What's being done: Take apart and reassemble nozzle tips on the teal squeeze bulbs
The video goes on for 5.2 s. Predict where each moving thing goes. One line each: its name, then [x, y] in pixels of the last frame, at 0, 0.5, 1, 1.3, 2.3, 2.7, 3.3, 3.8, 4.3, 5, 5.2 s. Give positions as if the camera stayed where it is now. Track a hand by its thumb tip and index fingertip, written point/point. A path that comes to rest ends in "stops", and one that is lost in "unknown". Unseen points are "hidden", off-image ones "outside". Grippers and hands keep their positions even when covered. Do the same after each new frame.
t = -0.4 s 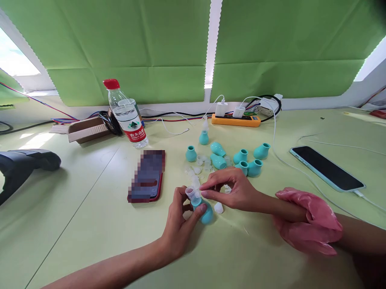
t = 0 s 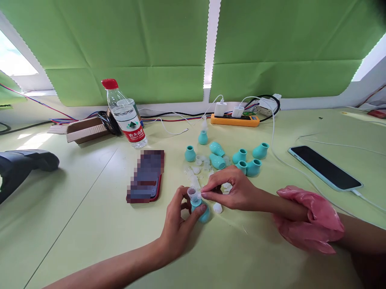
teal squeeze bulb: [201, 212] [202, 212] [200, 213] [200, 212] [194, 213] [202, 220] [200, 210] [236, 131] [240, 157] stops
teal squeeze bulb: [203, 138] [203, 138] [203, 138] [203, 138] [203, 138] [203, 138] [203, 138] [203, 138] [203, 138] [215, 131] [224, 176]
clear nozzle tube: [194, 195] [194, 196] [192, 194] [193, 192] [211, 202] [213, 211] hidden hidden hidden hidden hidden
translucent cone nozzle tip: [204, 120] [204, 120] [204, 120] [204, 120] [204, 120] [204, 120] [204, 120] [204, 120] [204, 120] [227, 108] [240, 147]
clear nozzle tube: [204, 128] [204, 128] [204, 128] [204, 128] [204, 128] [204, 128] [204, 128] [204, 128] [204, 128] [221, 118] [233, 159]
left hand: [201, 204]/[195, 198] [202, 206]/[196, 200] [198, 200]/[194, 195] [199, 201]/[195, 196] [209, 215]/[210, 202] [212, 228]/[217, 223] [212, 216]/[202, 200] [204, 211]/[205, 213] [203, 215]/[207, 219] [183, 208]/[188, 208] [191, 202]/[201, 196]
right hand: [204, 197]/[203, 199] [204, 198]/[207, 203] [206, 191]/[206, 192] [204, 195]/[199, 195] [200, 211]/[214, 212] [201, 192]/[225, 204] [202, 214]/[199, 195] [236, 127]/[239, 130] [222, 132]/[225, 114] [216, 120]/[227, 126] [226, 158]/[231, 165]

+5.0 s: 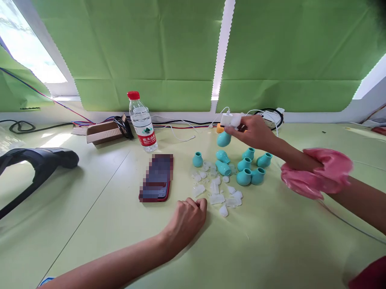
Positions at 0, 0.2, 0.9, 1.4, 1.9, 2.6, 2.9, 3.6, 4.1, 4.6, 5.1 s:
teal squeeze bulb: [224, 139] [232, 178] [204, 219] [200, 220] [204, 216] [211, 213] [212, 211] [206, 206] [208, 208] [208, 210] [209, 212]
translucent cone nozzle tip: [236, 120] [248, 153] [219, 201] hidden hidden hidden hidden hidden hidden hidden hidden
clear nozzle tube: [230, 128] [241, 163] [212, 209] [208, 207] [209, 193] [206, 195] stops
left hand: [192, 208]/[196, 209] [199, 203]/[208, 198] [219, 216]/[212, 227] [204, 192]/[203, 198] [208, 197]/[212, 193] [212, 204]/[212, 196] [212, 205]/[213, 196] [212, 207]/[215, 196] [210, 205]/[210, 192] [212, 207]/[212, 197] [210, 206]/[210, 194]
right hand: [225, 130]/[234, 136] [235, 162]/[239, 169] [217, 192]/[227, 203] [220, 183]/[218, 180] [214, 199]/[214, 192] [214, 199]/[212, 196] [215, 200]/[212, 196] [219, 199]/[217, 202] [218, 199]/[215, 196] [219, 199]/[218, 200] [219, 199]/[222, 203]

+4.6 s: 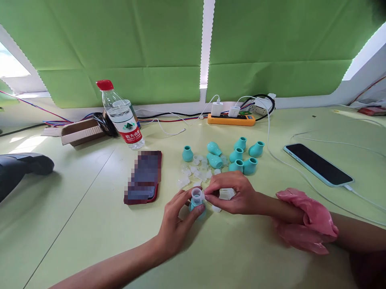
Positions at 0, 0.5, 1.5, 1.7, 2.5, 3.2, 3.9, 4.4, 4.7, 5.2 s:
teal squeeze bulb: [198, 209] [199, 211] [199, 215] [191, 209] [202, 228] [201, 215] [221, 141] [229, 139] stops
clear nozzle tube: [197, 195] [195, 194] [194, 194] [184, 186] [217, 218] hidden hidden hidden hidden hidden
left hand: [201, 206]/[201, 195] [199, 205]/[199, 192] [200, 205]/[201, 199] [191, 194]/[193, 190] [219, 233]/[211, 231] [208, 220]/[211, 211] [203, 215]/[203, 208] [205, 221]/[216, 212] [204, 207]/[213, 196] [215, 162]/[214, 157]
right hand: [207, 198]/[206, 200] [207, 199]/[210, 203] [207, 198]/[207, 200] [209, 194]/[209, 198] [204, 224]/[223, 227] [204, 174]/[207, 162] [227, 132]/[235, 140] [227, 138]/[228, 132] [225, 170]/[226, 161] [227, 173]/[225, 167]

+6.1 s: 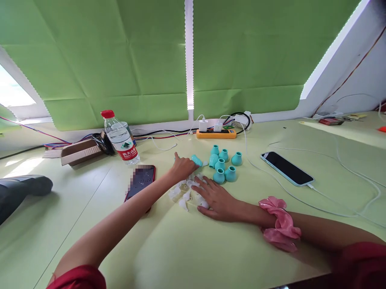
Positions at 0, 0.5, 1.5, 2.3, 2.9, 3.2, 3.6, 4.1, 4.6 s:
teal squeeze bulb: [197, 161] [191, 161] [179, 161] stops
teal squeeze bulb: [173, 168] [169, 171] [162, 165] stops
pile of translucent nozzle parts: [188, 193] [190, 193] [196, 186] [194, 185] [195, 178] stops
left hand: [199, 165]/[190, 168] [202, 161]/[206, 161] [198, 195]/[199, 175] [193, 190]/[191, 178] [197, 196]/[194, 194] [201, 201]/[199, 201] [196, 196]/[199, 195] [195, 194]/[198, 190] [195, 194]/[198, 190]
right hand: [199, 208]/[192, 188] [200, 205]/[193, 189] [204, 197]/[196, 187] [203, 198]/[197, 179] [205, 194]/[205, 188] [206, 196]/[200, 190] [207, 201]/[201, 193] [206, 200]/[199, 195] [201, 197]/[204, 194]

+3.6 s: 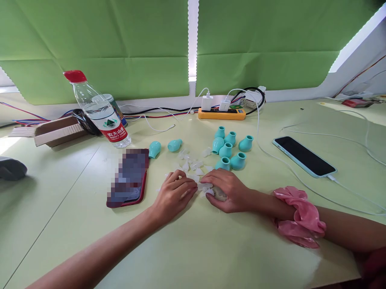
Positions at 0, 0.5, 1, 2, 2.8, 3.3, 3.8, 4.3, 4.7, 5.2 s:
clear nozzle tube: [204, 187] [199, 183] [200, 184] [201, 188] [203, 186] [202, 185] [202, 185] [198, 186] [200, 188] [196, 179]
left hand: [195, 188]/[200, 188] [194, 186]/[198, 181] [194, 186]/[197, 181] [196, 187]/[200, 183] [195, 188]/[200, 183] [192, 187]/[200, 183] [192, 187]/[202, 183] [200, 196]/[203, 178] [202, 193]/[203, 184] [200, 188]/[197, 176]
right hand: [209, 194]/[202, 185] [208, 193]/[199, 187] [201, 189]/[205, 184] [202, 193]/[200, 184] [203, 191]/[203, 178] [203, 190]/[202, 178] [204, 190]/[201, 181] [208, 194]/[205, 191] [212, 199]/[211, 183] [218, 172]/[223, 164]

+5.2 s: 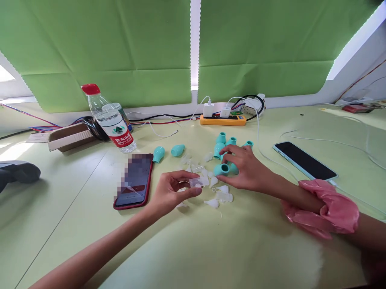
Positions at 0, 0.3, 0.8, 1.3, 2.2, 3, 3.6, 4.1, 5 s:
teal squeeze bulb: [226, 169] [224, 176] [228, 191] [225, 191] [226, 181] [230, 192] [230, 194] [229, 190] [199, 148]
clear nozzle tube: [198, 182] [200, 184] [204, 190] [203, 192] [205, 182] [206, 190] [206, 193] [206, 193] [197, 138]
translucent cone nozzle tip: [184, 194] [184, 194] [184, 194] [184, 194] [184, 195] [193, 187] [195, 194] [196, 194] [196, 132]
left hand: [202, 191]/[199, 179] [204, 193]/[203, 181] [207, 199]/[208, 187] [207, 201]/[212, 186] [186, 196]/[190, 194] [196, 194]/[201, 184] [198, 199]/[204, 197] [201, 201]/[205, 196] [179, 180]/[183, 171]
right hand: [219, 176]/[224, 169] [223, 184]/[217, 175] [220, 191]/[215, 186] [211, 206]/[209, 191] [211, 192]/[209, 184] [214, 199]/[212, 187] [215, 204]/[210, 193] [214, 204]/[211, 195] [195, 141]/[198, 139]

